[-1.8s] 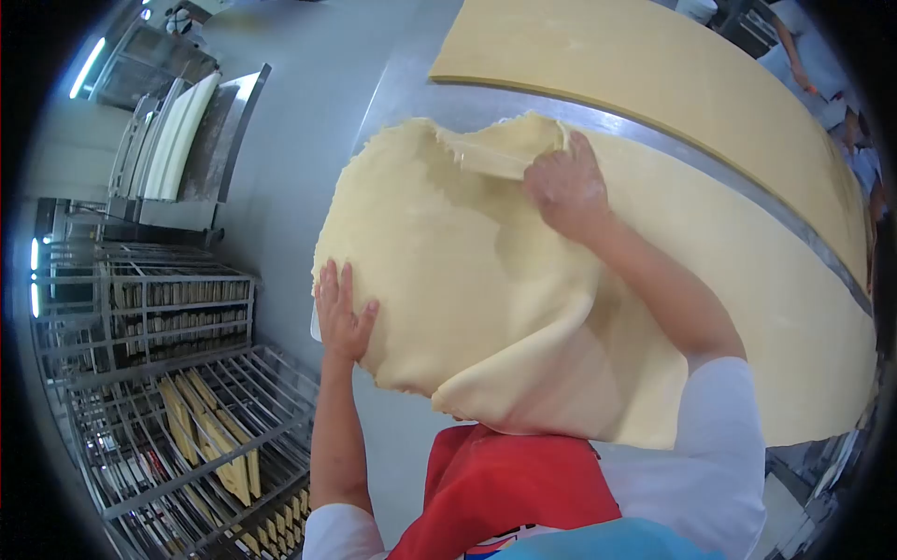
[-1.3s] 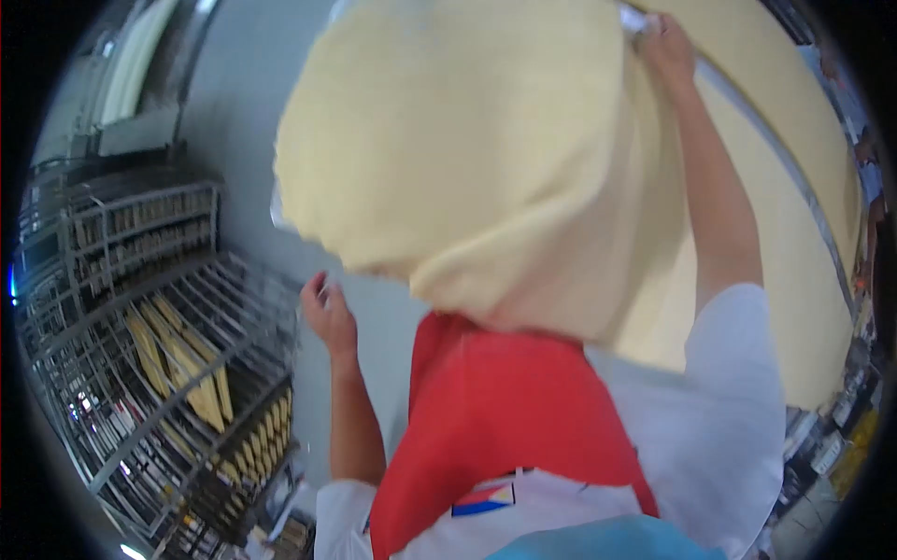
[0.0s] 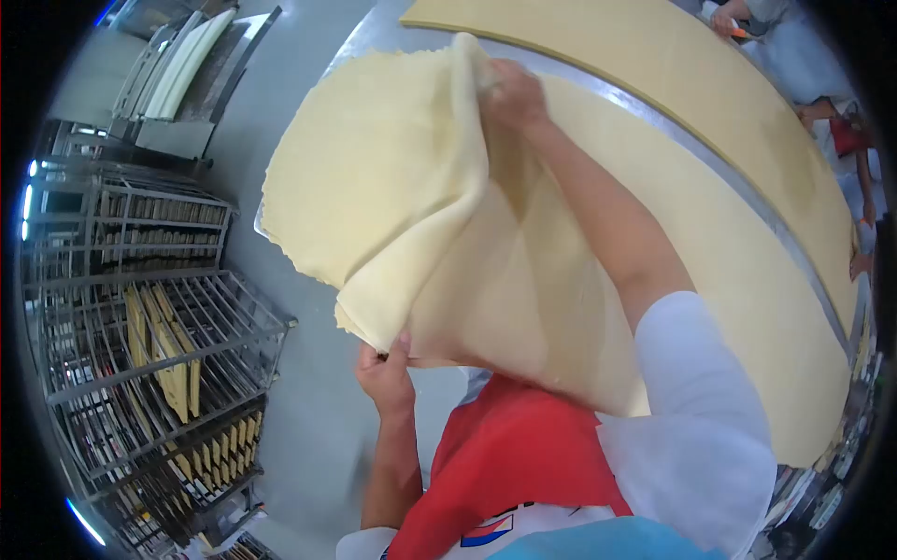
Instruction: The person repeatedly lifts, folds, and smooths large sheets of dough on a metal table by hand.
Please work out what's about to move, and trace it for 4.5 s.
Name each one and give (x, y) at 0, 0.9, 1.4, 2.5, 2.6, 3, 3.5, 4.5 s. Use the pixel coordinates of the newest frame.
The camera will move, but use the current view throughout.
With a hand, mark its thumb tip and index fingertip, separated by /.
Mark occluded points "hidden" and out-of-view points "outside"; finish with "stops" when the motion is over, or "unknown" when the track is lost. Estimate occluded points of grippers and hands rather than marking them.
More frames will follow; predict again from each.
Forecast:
large pale dough sheet with ragged end: (512, 238) (478, 247) (522, 231) (443, 195) (433, 192) (420, 185) (405, 169) (443, 217)
left hand: (404, 335)/(391, 321) (437, 331)/(424, 305) (491, 381)/(496, 356) (286, 266)/(303, 250) (295, 259)/(307, 248) (298, 245)/(301, 237) (271, 212)/(271, 201) (289, 236)/(292, 227)
right hand: (491, 86)/(485, 64) (508, 82)/(522, 66) (612, 88)/(622, 75) (423, 62)/(447, 46) (415, 55)/(437, 38) (432, 45)/(447, 35) (424, 37)/(452, 33) (464, 100)/(476, 70)

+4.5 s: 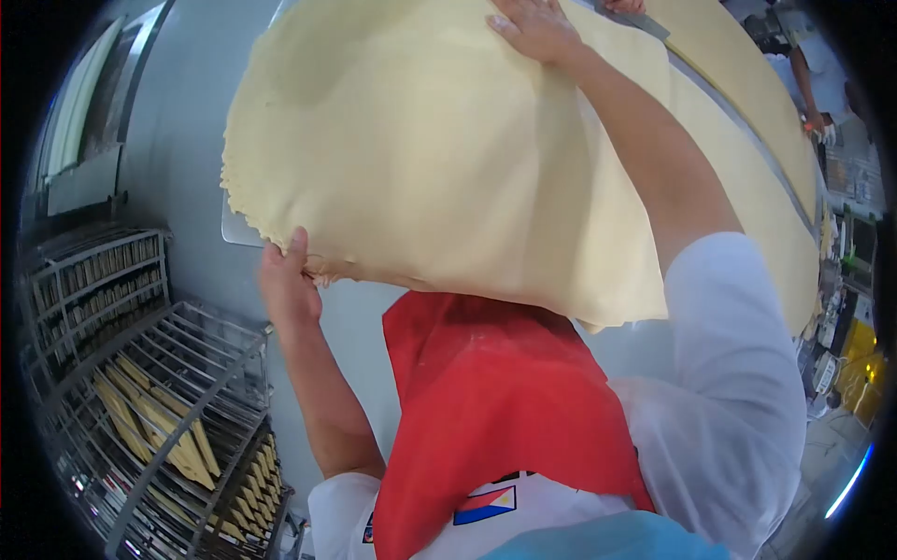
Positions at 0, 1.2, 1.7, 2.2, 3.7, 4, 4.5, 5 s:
large pale dough sheet with ragged end: (505, 161) (619, 188) (625, 191) (650, 187) (653, 220) (647, 228) (661, 202) (661, 217)
left hand: (296, 232)/(288, 219) (549, 341)/(541, 338) (633, 332)/(629, 308) (609, 334)/(576, 309) (633, 303)/(603, 296) (601, 298)/(580, 301) (630, 294)/(603, 286) (641, 305)/(615, 303)
right hand: (492, 28)/outside (629, 146)/(657, 111) (645, 92)/(634, 70) (653, 74)/(657, 49) (669, 77)/(666, 64) (670, 78)/(668, 66) (665, 69)/(666, 56) (665, 72)/(665, 58)

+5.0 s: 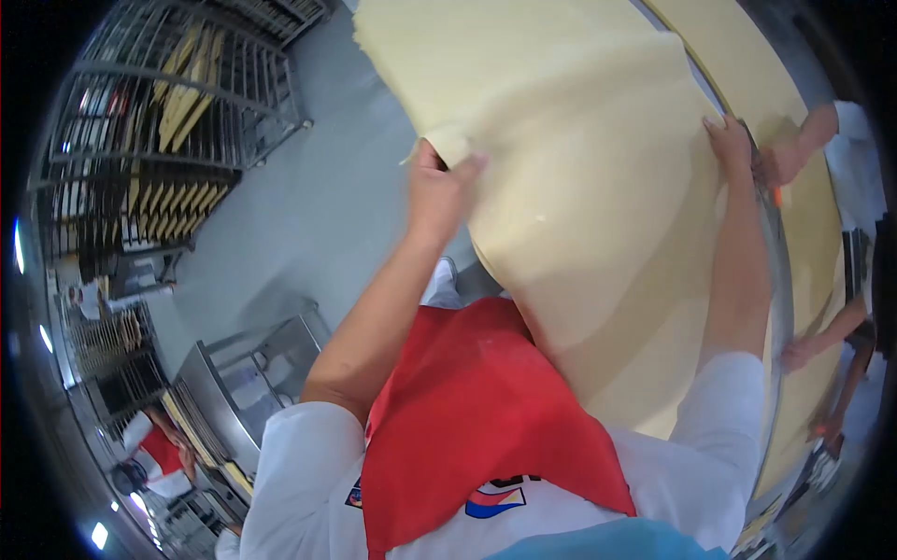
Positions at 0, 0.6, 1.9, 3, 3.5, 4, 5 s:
large pale dough sheet with ragged end: (596, 189) (594, 166) (653, 186) (571, 179) (559, 186) (577, 197) (671, 293)
left hand: (476, 155)/(457, 134) (542, 215)/(526, 186) (540, 260)/(558, 225) (495, 231)/(507, 217) (500, 278)/(512, 264) (501, 284)/(516, 279) (569, 309)/(556, 282)
right hand: (706, 120)/(720, 122) (712, 116)/(725, 121) (766, 123)/(768, 122) (662, 83)/(678, 65) (521, 156)/(513, 117) (442, 189)/(436, 150) (741, 216)/(773, 212)

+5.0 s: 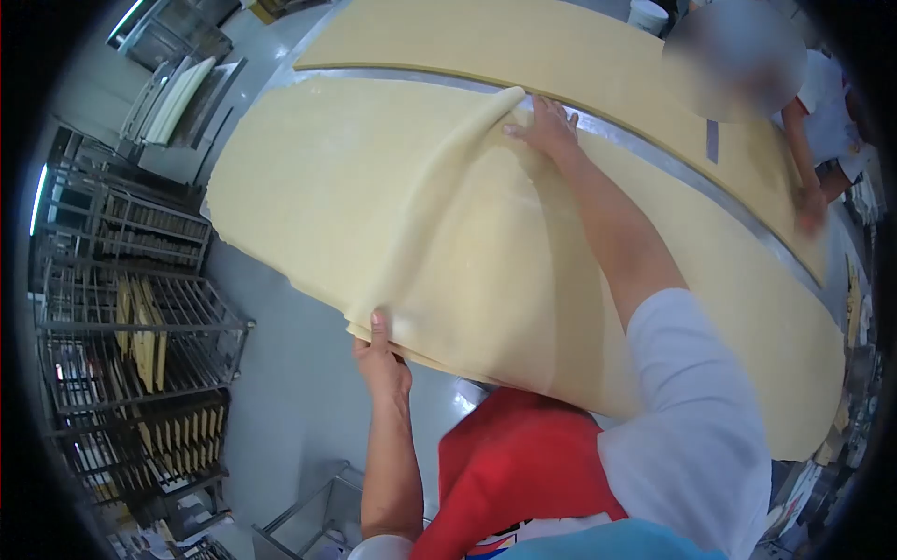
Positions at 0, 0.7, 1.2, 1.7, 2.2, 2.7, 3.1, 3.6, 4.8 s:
large pale dough sheet with ragged end: (491, 238) (511, 237) (506, 237) (522, 250) (513, 249) (470, 277) (497, 277) (600, 280) (651, 295)
left hand: (396, 315)/(387, 306) (456, 329)/(443, 316) (489, 335)/(470, 317) (521, 381)/(509, 357) (505, 361)/(521, 354) (499, 369)/(519, 361) (531, 399)/(537, 382) (542, 383)/(529, 371) (630, 397)/(608, 373)
right hand: (513, 130)/(537, 96) (502, 106)/(509, 93) (550, 115)/(561, 98) (601, 113)/(605, 103) (512, 128)/(508, 103) (427, 264)/(403, 240) (433, 295)/(409, 268) (624, 170)/(625, 133) (672, 170)/(674, 153)

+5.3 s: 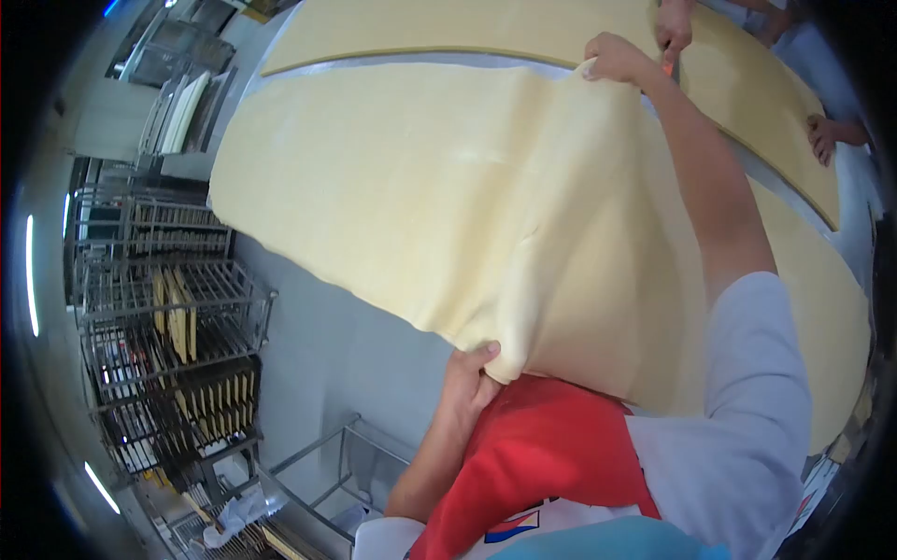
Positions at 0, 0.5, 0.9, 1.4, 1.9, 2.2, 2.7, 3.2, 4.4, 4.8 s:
large pale dough sheet with ragged end: (526, 217) (500, 215) (451, 242) (489, 258) (594, 252) (622, 254) (651, 263) (634, 266) (631, 314) (698, 295)
left hand: (496, 347)/(494, 320) (481, 331)/(498, 322) (488, 346)/(497, 335) (539, 387)/(522, 361) (517, 345)/(499, 330) (553, 354)/(538, 334) (599, 385)/(578, 355) (595, 377)/(604, 362) (641, 420)/(620, 395) (627, 393)/(612, 378)
right hand: (587, 72)/(591, 61) (513, 114)/(508, 87) (432, 233)/(407, 205) (428, 285)/(403, 246) (654, 125)/(659, 108) (662, 127)/(664, 113) (693, 124)/(691, 107) (705, 132)/(701, 113) (639, 287)/(636, 252) (731, 184)/(736, 158)

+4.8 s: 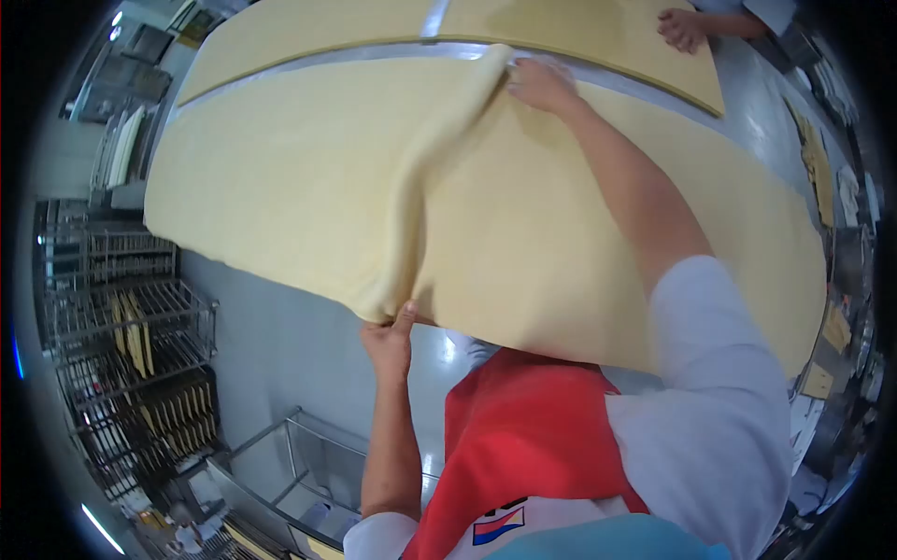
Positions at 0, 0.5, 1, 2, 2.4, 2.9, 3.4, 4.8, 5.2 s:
large pale dough sheet with ragged end: (469, 196) (540, 208) (515, 199) (454, 228) (419, 235) (506, 216) (581, 223) (605, 235) (574, 272)
left hand: (391, 301)/(382, 290) (407, 298)/(408, 281) (466, 308)/(441, 282) (469, 323)/(485, 319) (486, 335)/(501, 338) (552, 366)/(524, 338) (537, 340)/(521, 326) (611, 355)/(618, 344) (622, 369)/(616, 357)
right hand: (511, 87)/(520, 63) (526, 75)/(528, 64) (544, 65)/(547, 44) (469, 117)/(464, 85) (412, 312)/(381, 292) (599, 120)/(597, 91) (630, 101)/(632, 92) (629, 116)/(620, 88) (564, 205)/(541, 173)

